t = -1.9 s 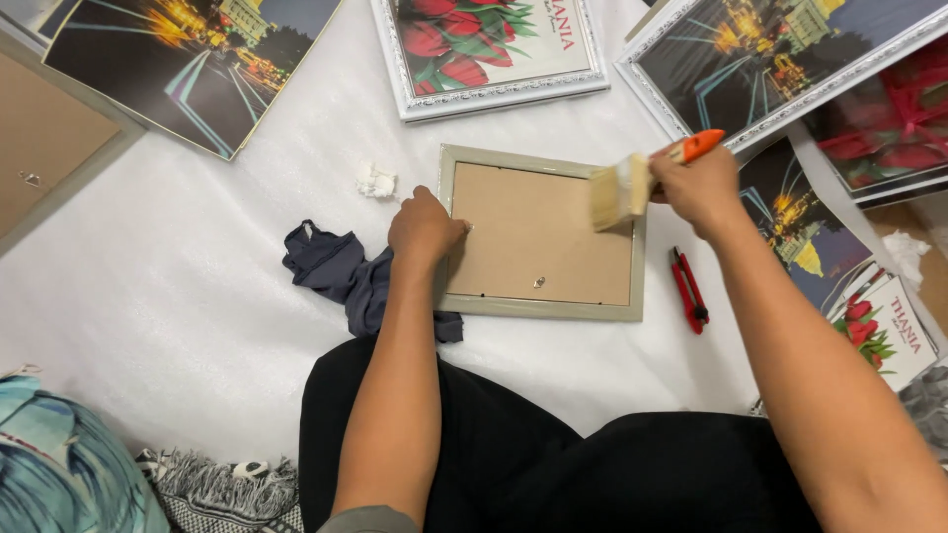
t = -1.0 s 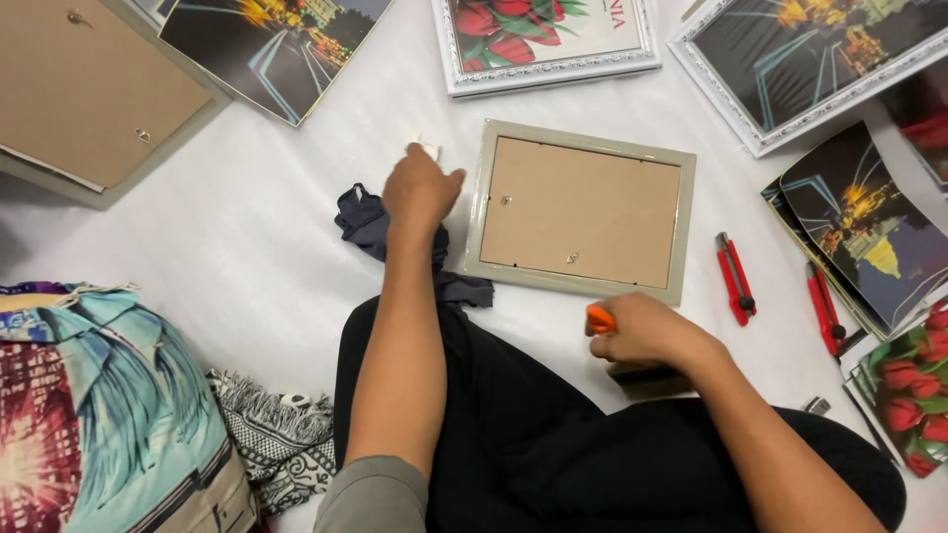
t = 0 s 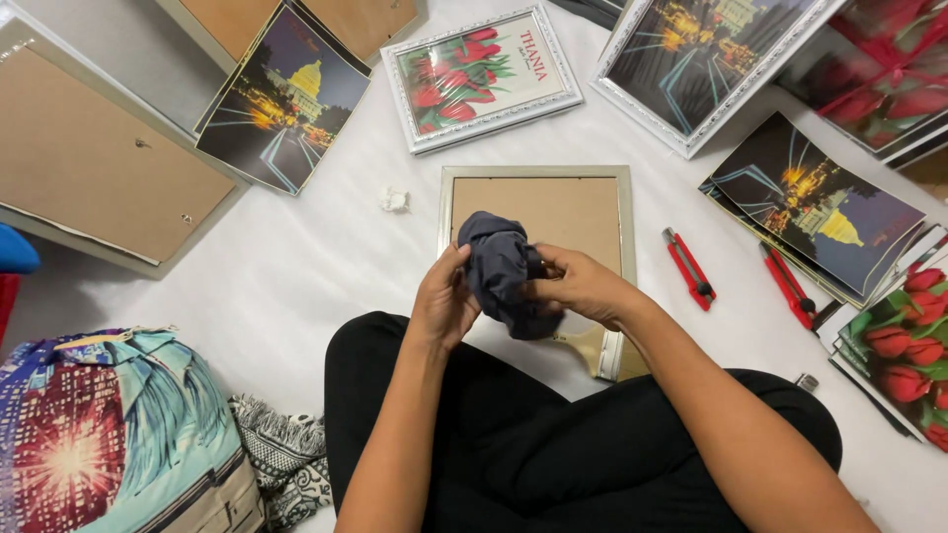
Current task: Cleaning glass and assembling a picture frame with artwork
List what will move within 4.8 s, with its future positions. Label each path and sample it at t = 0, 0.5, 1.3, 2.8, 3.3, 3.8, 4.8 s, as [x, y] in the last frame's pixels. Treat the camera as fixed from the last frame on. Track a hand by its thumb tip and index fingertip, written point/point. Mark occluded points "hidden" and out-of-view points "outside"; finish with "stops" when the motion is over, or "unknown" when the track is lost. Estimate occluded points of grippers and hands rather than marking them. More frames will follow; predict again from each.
dark blue-grey cloth: [505, 274] [523, 274] [533, 274] [541, 266] [545, 265] [545, 265] [581, 236]
left hand: [469, 245]/[478, 246] [507, 252]/[498, 260] [522, 261]/[517, 255] outside [672, 510]/[637, 450] unknown
right hand: [516, 289]/[513, 262] [506, 271]/[546, 236] [546, 233]/[540, 238] [548, 265]/[548, 255] [547, 264]/[548, 256] [545, 266]/[547, 259] [583, 276]/[575, 251]

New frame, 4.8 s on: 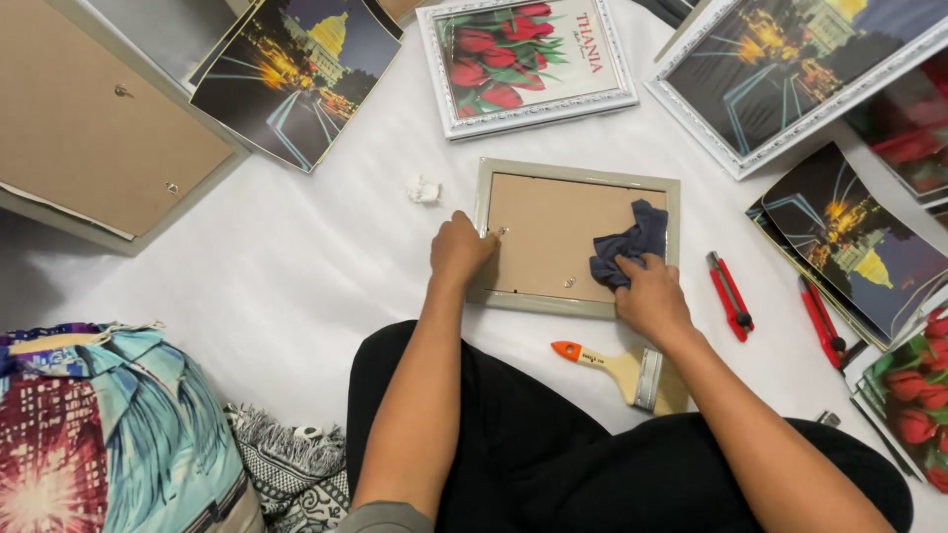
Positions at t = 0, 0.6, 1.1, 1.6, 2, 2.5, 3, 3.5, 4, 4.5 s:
dark blue-grey cloth: [628, 247] [544, 194] [500, 172] [533, 204] [549, 229] [555, 203] [515, 159] [576, 169] [584, 178] [661, 182]
left hand: [492, 240]/[464, 231] [494, 229]/[468, 225] [495, 229]/[471, 223] [489, 200]/[483, 191] [522, 200]/[521, 206] [516, 205]/[502, 187] [513, 232]/[493, 195] stops
right hand: [627, 292]/[618, 263] [538, 236]/[532, 210] [502, 191]/[492, 176] [529, 192]/[526, 196] [552, 221]/[546, 210] [548, 195]/[547, 190] [519, 176]/[522, 174] [569, 165]/[571, 159] [586, 192]/[585, 179] [661, 179]/[661, 174]

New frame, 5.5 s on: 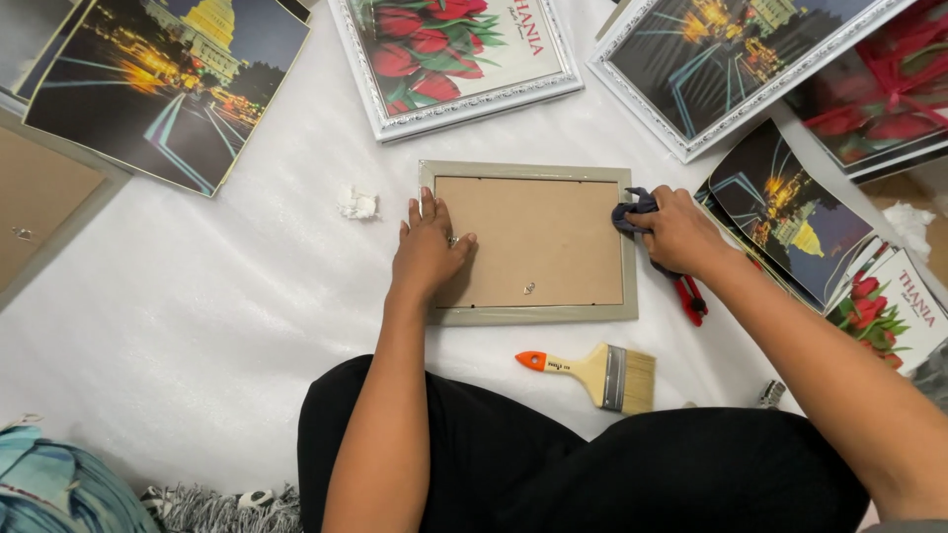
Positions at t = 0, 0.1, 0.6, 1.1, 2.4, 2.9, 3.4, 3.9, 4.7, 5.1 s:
white picture frame with tulip print and brown backing: [527, 241] [527, 241] [527, 241] [527, 241] [527, 241] [535, 242] [541, 233] [547, 230] [565, 208] [585, 199]
dark blue-grey cloth: [635, 219] [636, 229] [641, 282] [596, 326] [522, 226] [674, 285] [646, 278] [651, 262] [723, 239] [727, 242]
left hand: [471, 238]/[440, 204] [471, 237]/[439, 204] [436, 217]/[408, 194] [432, 199]/[393, 199] [414, 191]/[386, 191] [432, 229]/[409, 236] [454, 211]/[437, 218] [460, 199]/[447, 199] [453, 196]/[447, 186] [439, 210]/[418, 179]
right hand: [648, 232]/[632, 222] [651, 246]/[633, 235] [652, 296]/[635, 280] [591, 336]/[587, 314] [523, 232]/[518, 213] [658, 272]/[663, 260] [641, 261]/[648, 249] [639, 242]/[645, 237] [723, 204]/[712, 211] [734, 199]/[727, 199]

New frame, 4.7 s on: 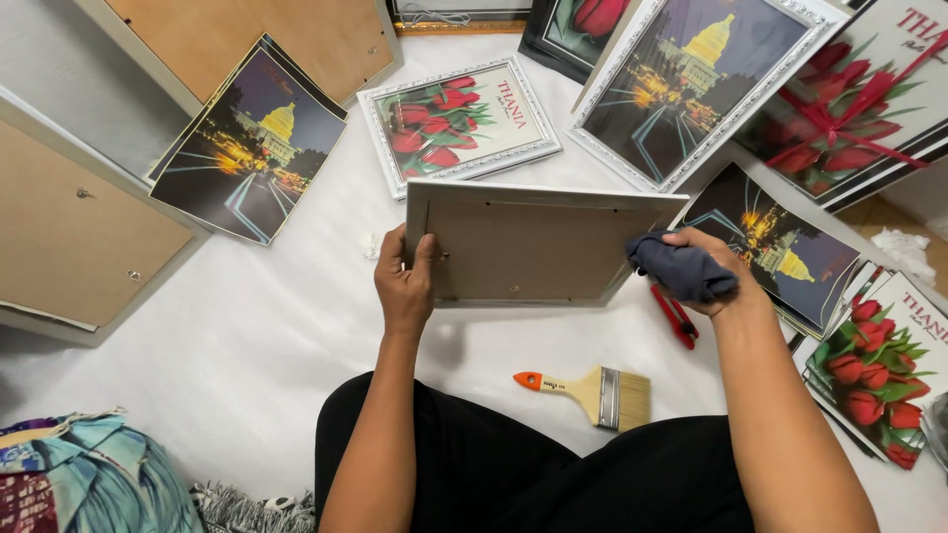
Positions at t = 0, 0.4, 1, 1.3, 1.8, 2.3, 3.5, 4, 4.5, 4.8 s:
white picture frame with tulip print and brown backing: [530, 246] [537, 235] [534, 243] [531, 252] [531, 260] [498, 186] [472, 212] [479, 208] [486, 214] [487, 211]
dark blue-grey cloth: [680, 268] [677, 268] [670, 281] [667, 295] [671, 304] [574, 226] [431, 192] [471, 161] [529, 169] [561, 243]
left hand: [431, 234]/[428, 228] [415, 239]/[401, 220] [363, 251]/[408, 226] [396, 238]/[416, 236] [442, 262]/[444, 249] [499, 223]/[465, 162] [436, 254]/[424, 193] [450, 251]/[438, 186] [451, 258]/[441, 191] [461, 254]/[446, 187]
right hand: [673, 239]/[667, 246] [676, 232]/[669, 233] [658, 239]/[635, 223] [652, 271]/[629, 244] [651, 289]/[631, 259] [577, 233]/[577, 183] [450, 213]/[448, 180] [479, 188]/[485, 164] [538, 168]/[538, 165] [566, 240]/[568, 243]

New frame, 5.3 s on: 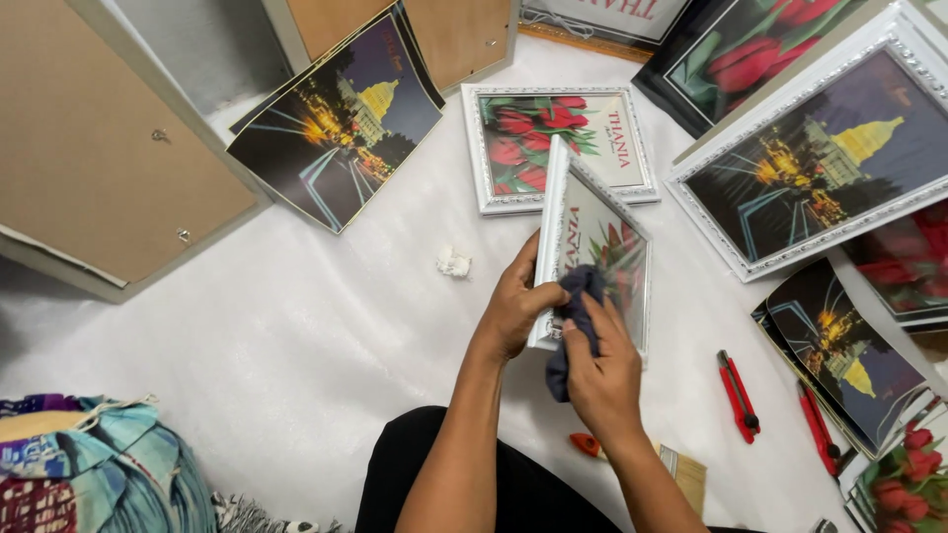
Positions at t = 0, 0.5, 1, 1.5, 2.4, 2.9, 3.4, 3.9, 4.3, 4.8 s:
white picture frame with tulip print and brown backing: [592, 255] [598, 255] [606, 260] [598, 290] [639, 401] [657, 332] [597, 334] [596, 350] [601, 355] [637, 360]
dark blue-grey cloth: [575, 326] [575, 178] [651, 348] [753, 441] [760, 475] stops
left hand: [560, 302]/[558, 225] [559, 304]/[556, 229] [556, 295]/[563, 239] [511, 297]/[514, 246] [462, 383]/[489, 328] [498, 387]/[513, 319] [523, 343]/[484, 337] [515, 358]/[479, 345] [500, 351]/[472, 337] [500, 349]/[475, 336]
right hand: [576, 326]/[579, 294] [573, 194]/[577, 152] [647, 347]/[647, 326] [769, 411]/[780, 379] [797, 404]/[796, 374] [759, 380]/[778, 390] [684, 372]/[693, 355] [678, 376]/[681, 352] [691, 373]/[683, 362] [873, 408]/[751, 383]

